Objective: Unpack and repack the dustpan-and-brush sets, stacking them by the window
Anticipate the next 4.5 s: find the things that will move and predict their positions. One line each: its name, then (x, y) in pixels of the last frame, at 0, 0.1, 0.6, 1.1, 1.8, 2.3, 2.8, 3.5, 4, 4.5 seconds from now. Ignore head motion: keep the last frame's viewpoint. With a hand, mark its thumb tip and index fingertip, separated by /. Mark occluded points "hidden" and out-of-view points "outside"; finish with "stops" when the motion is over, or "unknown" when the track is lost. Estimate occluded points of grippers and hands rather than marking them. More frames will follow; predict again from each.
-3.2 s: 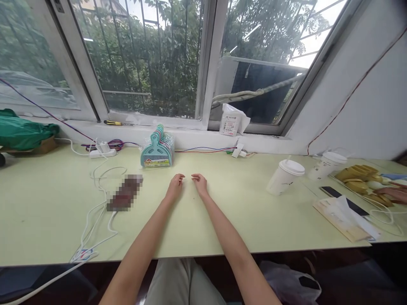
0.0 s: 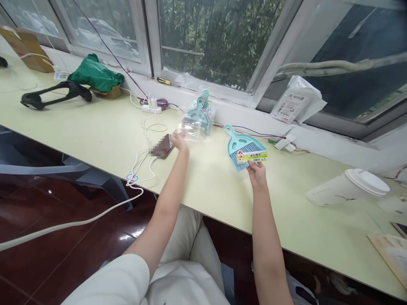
teal dustpan: (244, 148) (247, 148) (235, 151) (226, 150) (221, 147) (216, 158) (246, 171) (242, 168) (246, 164) (225, 151)
small teal brush: (245, 150) (247, 150) (236, 152) (227, 154) (246, 165) (258, 180) (246, 172) (242, 169) (244, 167) (225, 153)
yellow-green label card: (252, 157) (254, 157) (242, 158) (283, 176) (283, 176) (283, 176) (283, 176) (283, 176) (283, 176) (251, 161)
clear plastic bag: (191, 129) (173, 128) (161, 132) stops
left hand: (179, 133)/(179, 128) (162, 134)/(157, 127) (225, 144)/(227, 146) (217, 143)/(220, 147) (210, 140)/(213, 140) (208, 146)/(206, 148) (233, 165)/(231, 167) (226, 161)/(228, 163) (235, 157)/(235, 154) (218, 147)/(217, 147)
right hand: (249, 161)/(252, 157) (250, 161)/(254, 156) (241, 160)/(243, 156) (261, 159)/(252, 163) (254, 154)/(251, 157) (256, 171)/(258, 171) (237, 165)/(238, 163) (234, 164)/(234, 162) (244, 156)/(248, 152) (243, 163)/(240, 161)

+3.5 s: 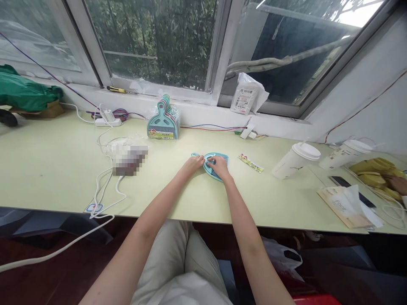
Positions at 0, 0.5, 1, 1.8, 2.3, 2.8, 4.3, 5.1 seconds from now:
teal dustpan: (215, 165) (217, 161) (197, 152) (198, 153) (203, 154) (204, 153) (199, 160) (206, 151)
small teal brush: (216, 166) (217, 164) (198, 155) (200, 154) (204, 156) (206, 154) (201, 161) (207, 153)
yellow-green label card: (251, 163) (251, 163) (222, 157) (203, 153) (208, 156) (209, 155) (205, 158) (212, 153)
clear plastic bag: (123, 148) (123, 148) (123, 148) (123, 148) (123, 148) (123, 148) (166, 153) (188, 141)
left hand: (200, 162)/(203, 163) (206, 156)/(206, 154) (190, 150)/(189, 151) (198, 154)/(196, 151) (203, 160)/(199, 148) (196, 149)/(193, 145) (172, 154)/(175, 150) (188, 144)/(166, 137)
right hand: (208, 163)/(207, 161) (215, 153)/(217, 149) (216, 160)/(214, 158) (199, 161)/(197, 155) (209, 157)/(214, 152) (211, 157)/(216, 152) (208, 160)/(211, 155) (212, 157)/(217, 153)

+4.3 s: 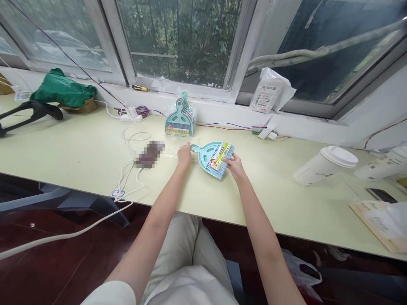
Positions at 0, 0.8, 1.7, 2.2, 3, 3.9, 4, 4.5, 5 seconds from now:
teal dustpan: (214, 158) (221, 149) (226, 148) (220, 151) (227, 143) (228, 140) (225, 141) (206, 152) (214, 145)
small teal brush: (215, 158) (222, 150) (227, 150) (222, 152) (228, 145) (229, 142) (226, 143) (208, 154) (214, 147)
yellow-green label card: (220, 156) (228, 151) (232, 151) (228, 153) (233, 150) (231, 147) (228, 149) (211, 157) (219, 152)
clear plastic bag: (181, 148) (204, 137) (198, 128) (207, 138) (217, 138) (218, 133) (213, 133) (192, 146) (202, 140)
left hand: (187, 150)/(190, 146) (204, 141)/(182, 133) (202, 142)/(201, 135) (206, 142)/(212, 143) (221, 150)/(222, 147) (197, 136)/(215, 135) (189, 135)/(208, 132) (201, 143)/(216, 143) unknown
right hand: (222, 158)/(226, 153) (227, 155)/(232, 151) (232, 154)/(240, 150) (227, 155)/(231, 153) (232, 153)/(241, 150) (231, 152)/(232, 147) (227, 153)/(228, 149) (214, 159)/(215, 155) (219, 155)/(221, 150)

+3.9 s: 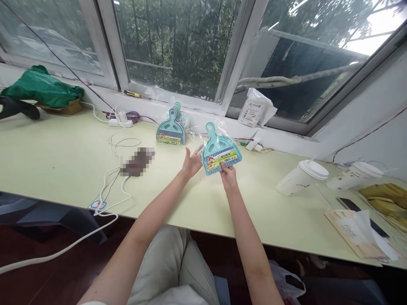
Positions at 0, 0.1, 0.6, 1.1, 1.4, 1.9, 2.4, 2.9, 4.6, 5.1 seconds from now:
teal dustpan: (219, 151) (216, 152) (198, 162) (205, 155) (220, 151) (223, 153) (225, 155) (229, 150) (201, 154) (206, 159)
small teal brush: (220, 152) (217, 154) (199, 164) (206, 157) (220, 154) (223, 156) (225, 158) (229, 153) (201, 156) (206, 159)
yellow-green label card: (222, 158) (219, 160) (204, 168) (210, 163) (223, 160) (222, 164) (224, 166) (228, 160) (202, 159) (207, 164)
clear plastic bag: (210, 144) (205, 144) (186, 156) (195, 151) (216, 147) (222, 151) (223, 153) (227, 150) (201, 153) (206, 158)
left hand: (189, 146)/(207, 146) (181, 144)/(200, 143) (193, 153)/(208, 154) unknown
right hand: (221, 162)/(223, 158) (218, 164)/(219, 160) (206, 170)/(206, 165) (210, 165)/(212, 161) (220, 163)/(222, 158) (231, 160)/(229, 159) (234, 159)/(228, 158) (228, 161)/(231, 159) (222, 169)/(221, 160) (224, 164)/(221, 165)

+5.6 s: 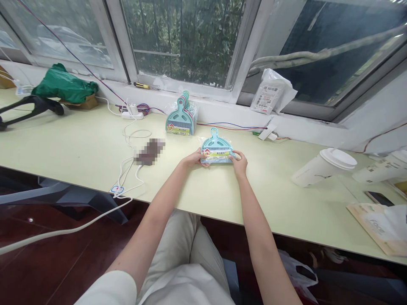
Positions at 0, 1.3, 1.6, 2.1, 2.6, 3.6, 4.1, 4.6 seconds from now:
teal dustpan: (216, 149) (222, 145) (224, 142) (225, 140) (224, 119) (225, 113) stops
small teal brush: (216, 150) (222, 147) (224, 144) (225, 142) (224, 121) (225, 114) stops
yellow-green label card: (216, 155) (221, 151) (222, 150) (223, 148) (222, 125) (224, 119) stops
clear plastic bag: (216, 148) (222, 144) (224, 141) (225, 140) (224, 119) (225, 113) stops
left hand: (209, 157)/(210, 150) (211, 149)/(210, 150) (212, 147)/(213, 145) (208, 148)/(210, 145) (211, 127)/(212, 125) (212, 122)/(211, 120) (212, 121)/(210, 119) unknown
right hand: (231, 155)/(234, 150) (232, 153)/(236, 153) (231, 155)/(238, 155) (232, 150)/(238, 152) (231, 131)/(233, 131) (233, 123)/(234, 126) (236, 121)/(233, 126) (238, 124)/(235, 128)

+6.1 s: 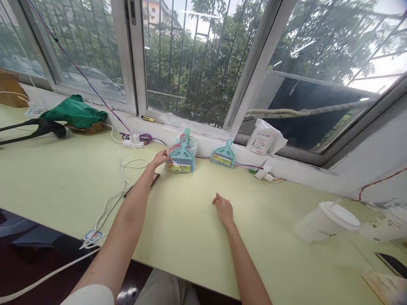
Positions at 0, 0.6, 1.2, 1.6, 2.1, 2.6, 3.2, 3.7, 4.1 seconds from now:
teal dustpan with brush: (181, 158) (208, 186) (206, 181) (217, 189) (209, 193) (206, 197) (217, 185) (206, 190) (214, 202)
yellow-green label card: (180, 167) (205, 197) (209, 193) (220, 199) (215, 205) (214, 212) (225, 201) (274, 219) (274, 219)
clear plastic bag: (181, 158) (207, 188) (205, 184) (215, 190) (194, 189) (181, 167) (146, 164) stops
left hand: (174, 159)/(170, 156) (199, 183)/(198, 177) (197, 186)/(188, 176) (206, 192)/(205, 185) (185, 174)/(188, 177) (178, 165)/(177, 160) (192, 178)/(193, 172) (199, 184)/(199, 187) (210, 196)/(210, 190)
right hand: (218, 193)/(214, 206) (234, 196)/(232, 191) (214, 197)/(213, 199) (220, 198)/(226, 195) (220, 200)/(223, 194) (217, 202)/(219, 194) (224, 195)/(227, 192) (246, 195)/(238, 199) (217, 195)/(217, 193)

